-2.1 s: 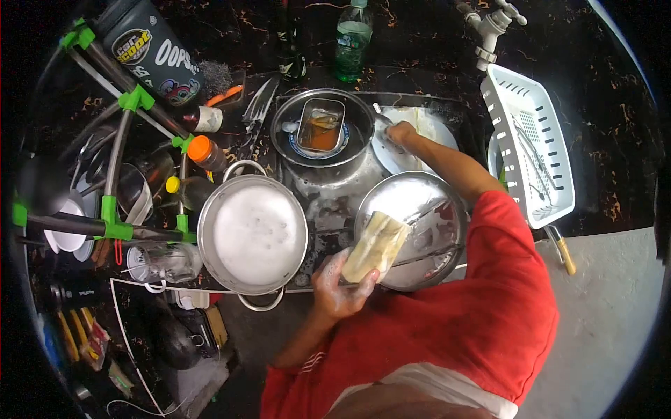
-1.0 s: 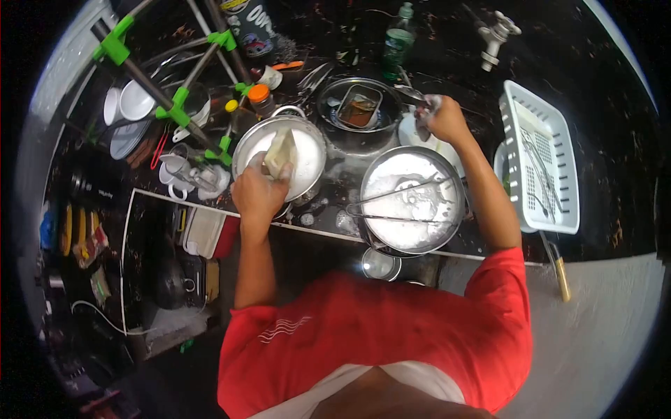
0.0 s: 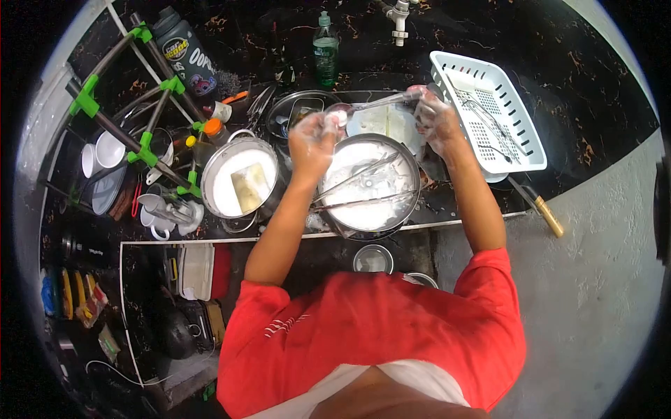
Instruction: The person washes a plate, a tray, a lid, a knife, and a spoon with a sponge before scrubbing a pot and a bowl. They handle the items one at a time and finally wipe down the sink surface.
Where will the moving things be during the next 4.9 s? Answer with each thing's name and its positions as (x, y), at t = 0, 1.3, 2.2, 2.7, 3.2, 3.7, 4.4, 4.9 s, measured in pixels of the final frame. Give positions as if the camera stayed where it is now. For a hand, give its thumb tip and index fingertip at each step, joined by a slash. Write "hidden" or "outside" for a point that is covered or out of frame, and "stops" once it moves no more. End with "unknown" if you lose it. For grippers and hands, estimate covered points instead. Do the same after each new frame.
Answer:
yellow and green sponge: (250, 186) (250, 186) (238, 194) (266, 106) (376, 105) (384, 95) (402, 133) (436, 169)
pair of metal spoons: (372, 104) (364, 139) (345, 124) (323, 122) (360, 121) (359, 112) (353, 84) hidden
left hand: (336, 118)/(338, 118) (362, 131)/(350, 113) (335, 143)/(339, 150) (323, 136)/(323, 140) (360, 137)/(361, 130) (354, 133)/(361, 131) (352, 103)/(358, 101) (352, 159)/(353, 151)
right hand: (420, 89)/(422, 97) (366, 127)/(365, 128) (242, 190)/(233, 173) (286, 111)/(276, 90) (385, 122)/(377, 114) (394, 104)/(382, 92) (410, 147)/(403, 125) (439, 182)/(441, 161)

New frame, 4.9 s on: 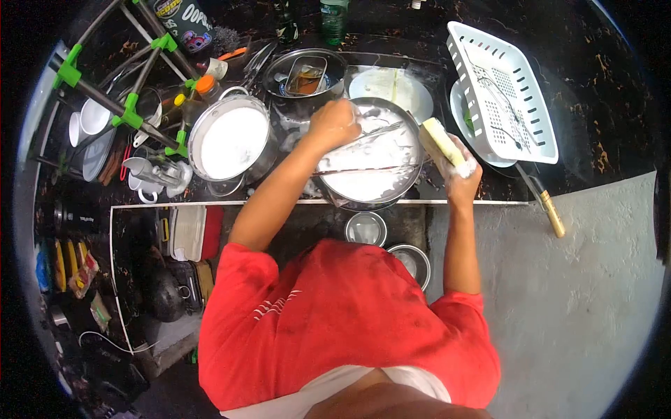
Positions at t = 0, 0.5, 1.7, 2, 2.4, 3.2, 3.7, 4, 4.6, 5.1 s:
yellow and green sponge: (442, 145) (457, 185) (413, 189) (415, 188) (448, 147) (306, 40) (377, 24) (213, 58) (233, 142) (226, 141)
pale blue plate: (391, 92) (394, 91) (408, 78) (387, 51) (339, 50) (347, 66) (300, 51) (332, 46) (309, 56) (322, 66)
left hand: (352, 123)/(353, 115) (370, 70)/(362, 63) (399, 42)/(396, 43) (379, 21)/(376, 24) (287, 56)/(291, 35) (302, 79)/(299, 51) (285, 73)/(274, 42) (298, 63)/(289, 43) (283, 63)/(275, 44) (293, 76)/(284, 51)
right hand: (445, 159)/(449, 136) (457, 201)/(469, 181) (417, 202)/(422, 179) (417, 201)/(423, 179) (448, 163)/(460, 155) (302, 58)/(304, 35) (374, 17)/(392, 16) (223, 71)/(224, 49) (246, 155)/(235, 146) (240, 152)/(237, 132)

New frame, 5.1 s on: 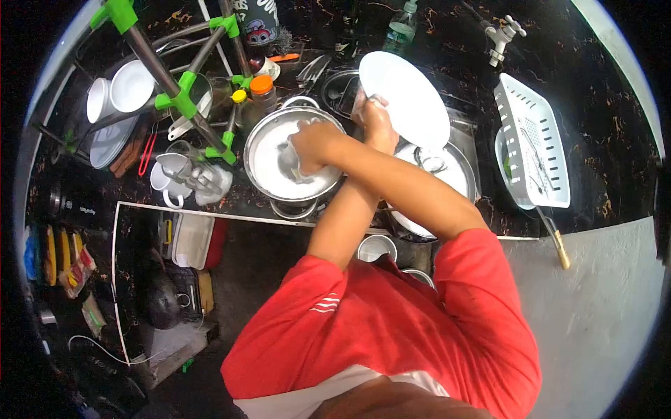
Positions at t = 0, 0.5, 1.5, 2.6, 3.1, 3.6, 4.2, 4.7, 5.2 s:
yellow and green sponge: (294, 155) (278, 126) (425, 33) (428, 51) (425, 65) (452, 75) (479, 106) (468, 110) (463, 85)
pale blue plate: (405, 100) (400, 101) (418, 87) (418, 86) (401, 89) (395, 85) (420, 80) (422, 65) (436, 67)
left hand: (383, 104)/(371, 74) (374, 107)/(369, 84) (413, 91)/(406, 56) (410, 99)/(400, 60) (377, 94)/(378, 72) (369, 88)/(364, 71) (436, 103)/(412, 41) (442, 89)/(459, 82) (465, 71)/(453, 65)
right hand: (311, 171)/(304, 147) (289, 143)/(295, 106) (415, 41)/(427, 23) (415, 56)/(418, 34) (421, 76)/(415, 60) (453, 84)/(453, 69) (468, 106)/(459, 98) (468, 91)/(453, 87) (470, 72)/(458, 63)

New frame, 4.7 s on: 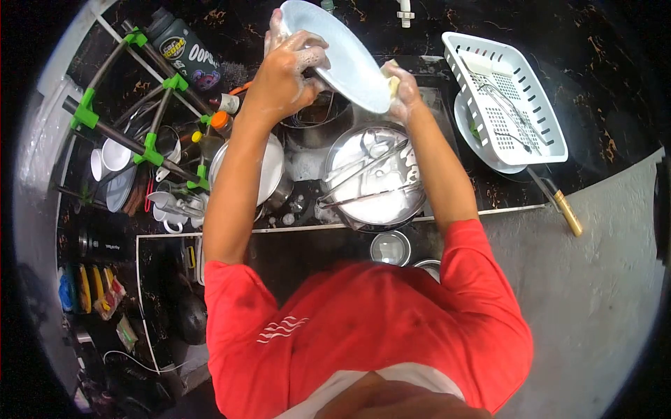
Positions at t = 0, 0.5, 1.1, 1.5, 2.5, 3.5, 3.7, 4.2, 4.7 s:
yellow and green sponge: (392, 84) (381, 61) (355, 49) (345, 78) (459, 120) (316, 128) (255, 167) (252, 178) (252, 178)
pale blue plate: (338, 57) (338, 55) (305, 68) (318, 85) (381, 152) (376, 157) stops
left hand: (313, 79)/(320, 66) (328, 52)/(317, 52) (261, 61)/(273, 62) (305, 66)/(306, 72) (368, 207)/(382, 190) (343, 223)/(328, 190) (307, 219)/(296, 197) (302, 205)/(302, 191) (334, 192)/(323, 178)
right hand: (388, 64)/(373, 66) (387, 44)/(374, 40) (351, 59)/(344, 52) (342, 87)/(331, 70) (449, 129)/(449, 116) (299, 145)/(269, 119) (244, 182)/(228, 153) (432, 113)/(444, 88) (469, 185)/(471, 172)

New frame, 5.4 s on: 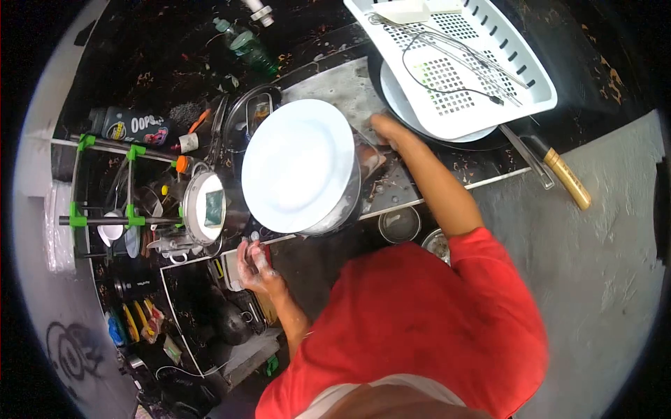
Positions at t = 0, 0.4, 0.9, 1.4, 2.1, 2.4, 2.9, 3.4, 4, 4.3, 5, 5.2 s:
metal ladle and long spoon: hidden hidden hidden (305, 79) (305, 79) (305, 79) (332, 69) (338, 69) (333, 54) (332, 51) (191, 58) (155, 90)
left hand: (254, 249)/(244, 242) (250, 250)/(240, 243) (250, 243)/(243, 236) (253, 240)/(242, 233) (219, 195)/(211, 184) (232, 118)/(224, 108) (328, 77)/(317, 67) (323, 87)/(324, 76) (333, 66)/(336, 62) (333, 66)/(333, 63) (204, 58)/(206, 58) (171, 84)/(180, 86)
right hand: (364, 124)/(365, 124) (371, 103)/(370, 106) (360, 86)/(351, 93) (362, 94)/(354, 94) (367, 105)/(360, 105) (368, 104)/(361, 104) (368, 102)/(361, 103) (369, 100)/(365, 99) (373, 101)/(366, 102) (369, 107)/(366, 105) (364, 109)/(360, 110) (369, 100)/(368, 103)

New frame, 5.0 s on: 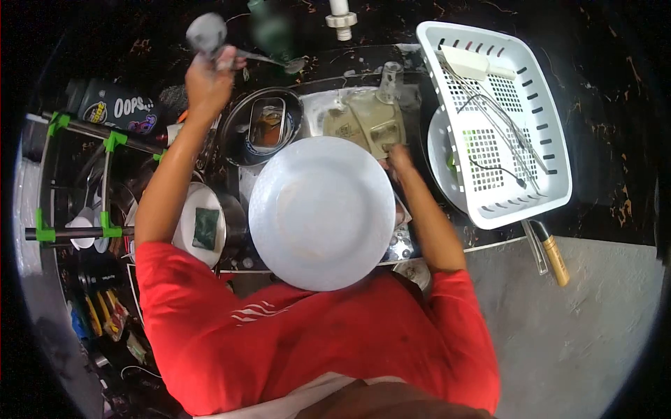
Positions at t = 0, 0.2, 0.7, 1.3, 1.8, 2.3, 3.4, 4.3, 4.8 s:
olive divided tray: (371, 124) (376, 120) (373, 122) (373, 117) (354, 95) (347, 94) (409, 130) (244, 80) (263, 117)
metal ladle and long spoon: (218, 44) (157, 78) (150, 92) (146, 101) (158, 108) (156, 120) (143, 187) hidden hidden
left hand: (232, 47)/(233, 46) (179, 71)/(189, 75) (171, 78)/(182, 84) (170, 92)/(179, 94) (180, 105)/(187, 102) (177, 120)/(185, 117) (160, 157)/(169, 151) (182, 188)/(176, 166) (238, 315)/(234, 303)
right hand: (385, 144)/(378, 142) (393, 137)/(389, 137) (401, 138)/(394, 137) (401, 127)/(400, 127) (385, 121)/(387, 101) (402, 132)/(392, 101) (464, 198)/(472, 168) (287, 73)/(282, 58) (293, 93)/(296, 97)

